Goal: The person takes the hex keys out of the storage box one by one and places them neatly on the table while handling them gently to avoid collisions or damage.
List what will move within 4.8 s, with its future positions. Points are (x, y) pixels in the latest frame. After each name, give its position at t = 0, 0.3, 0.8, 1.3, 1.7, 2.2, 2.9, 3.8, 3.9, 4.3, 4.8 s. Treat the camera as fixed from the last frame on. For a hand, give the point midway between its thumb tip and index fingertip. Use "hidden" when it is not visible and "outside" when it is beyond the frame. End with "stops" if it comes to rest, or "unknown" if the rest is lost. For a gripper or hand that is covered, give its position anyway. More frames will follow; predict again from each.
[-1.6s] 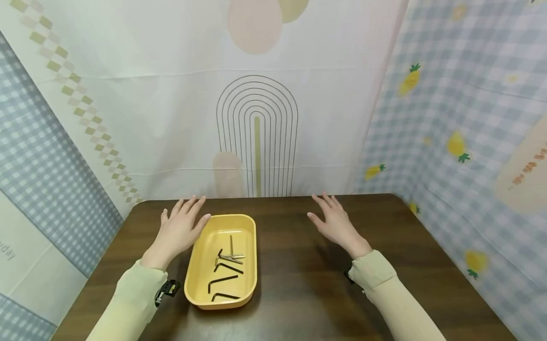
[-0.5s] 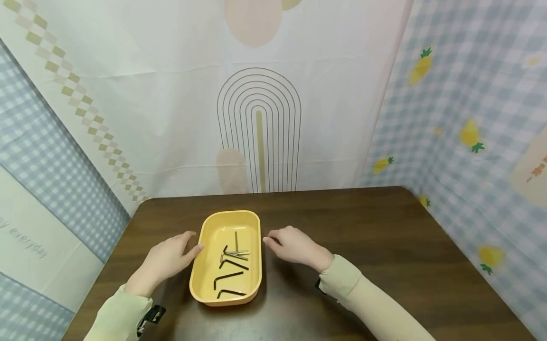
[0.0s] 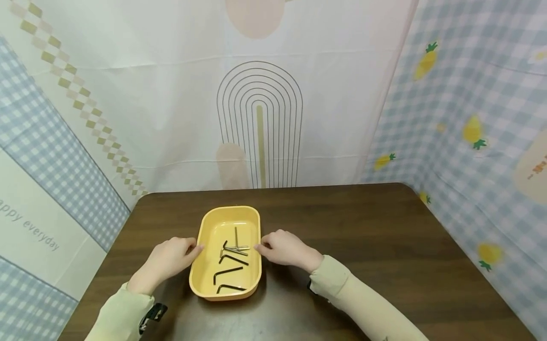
right hand: (263, 250) (261, 251) (261, 252) (259, 238) (247, 225) (230, 216) (237, 225) (239, 232) (238, 234) (238, 242) (238, 245)

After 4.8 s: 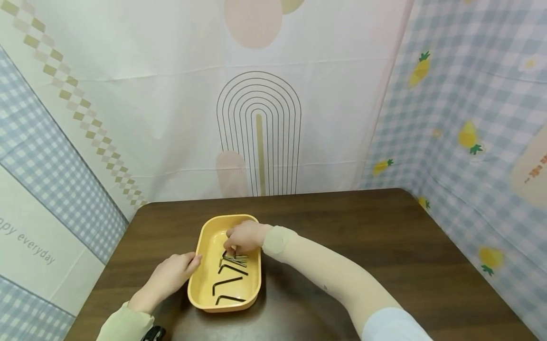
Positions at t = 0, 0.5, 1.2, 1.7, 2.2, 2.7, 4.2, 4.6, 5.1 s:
silver hex key: (235, 251) (230, 247) (219, 220) (239, 202) (285, 194) (346, 196) (374, 249) stops
right hand: (238, 254) (234, 245) (226, 216) (247, 204) (292, 195) (345, 197) (369, 244) stops

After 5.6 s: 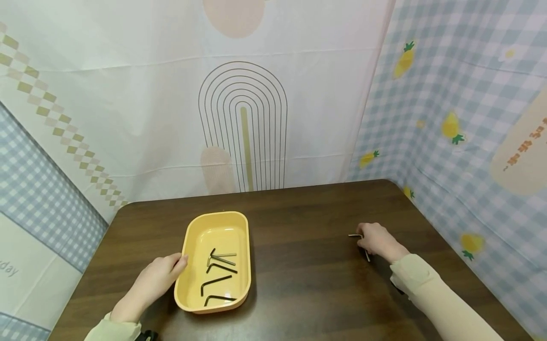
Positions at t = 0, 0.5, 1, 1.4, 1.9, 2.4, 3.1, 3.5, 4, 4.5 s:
right hand: (360, 237) (360, 238) (360, 238) (360, 236) (361, 222) (324, 216) (238, 231) (231, 234) (229, 243) (227, 255)

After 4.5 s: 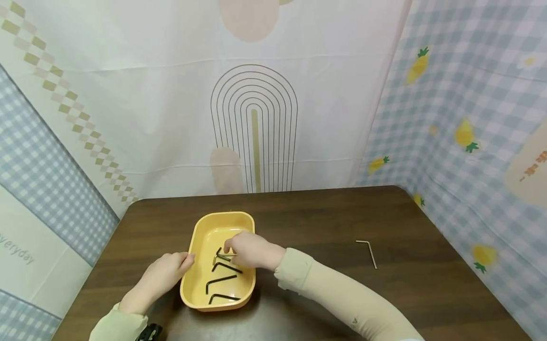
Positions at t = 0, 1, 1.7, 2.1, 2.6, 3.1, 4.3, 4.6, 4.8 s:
silver hex key: (227, 256) (226, 256) (225, 256) (226, 253) (224, 250) (225, 249) (224, 244) (221, 236) (220, 234)
right hand: (232, 255) (235, 249) (231, 252) (232, 246) (230, 247) (230, 245) (228, 241) (225, 236) (225, 233)

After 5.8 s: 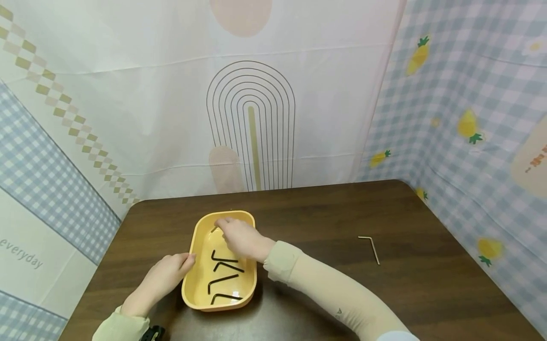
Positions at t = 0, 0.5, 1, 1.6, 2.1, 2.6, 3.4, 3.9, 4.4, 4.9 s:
silver hex key: (222, 229) (238, 218) (268, 212) (313, 207) (351, 201) (356, 216) (351, 241) (353, 245) stops
right hand: (222, 229) (236, 219) (266, 212) (311, 206) (348, 198) (353, 212) (349, 236) (351, 242) (353, 244) (354, 245)

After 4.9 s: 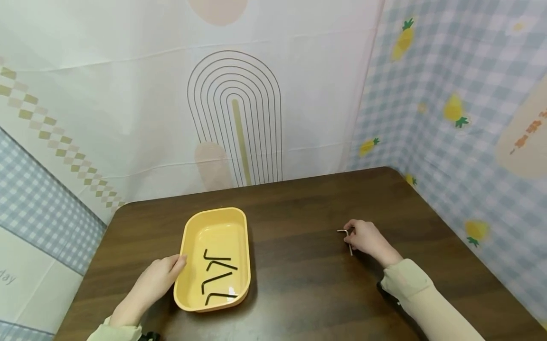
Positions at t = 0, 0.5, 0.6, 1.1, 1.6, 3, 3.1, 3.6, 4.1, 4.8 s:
right hand: (347, 235) (345, 234) (345, 234) (346, 234) (345, 233) (335, 213) (327, 212) (287, 208) (248, 208) (210, 254)

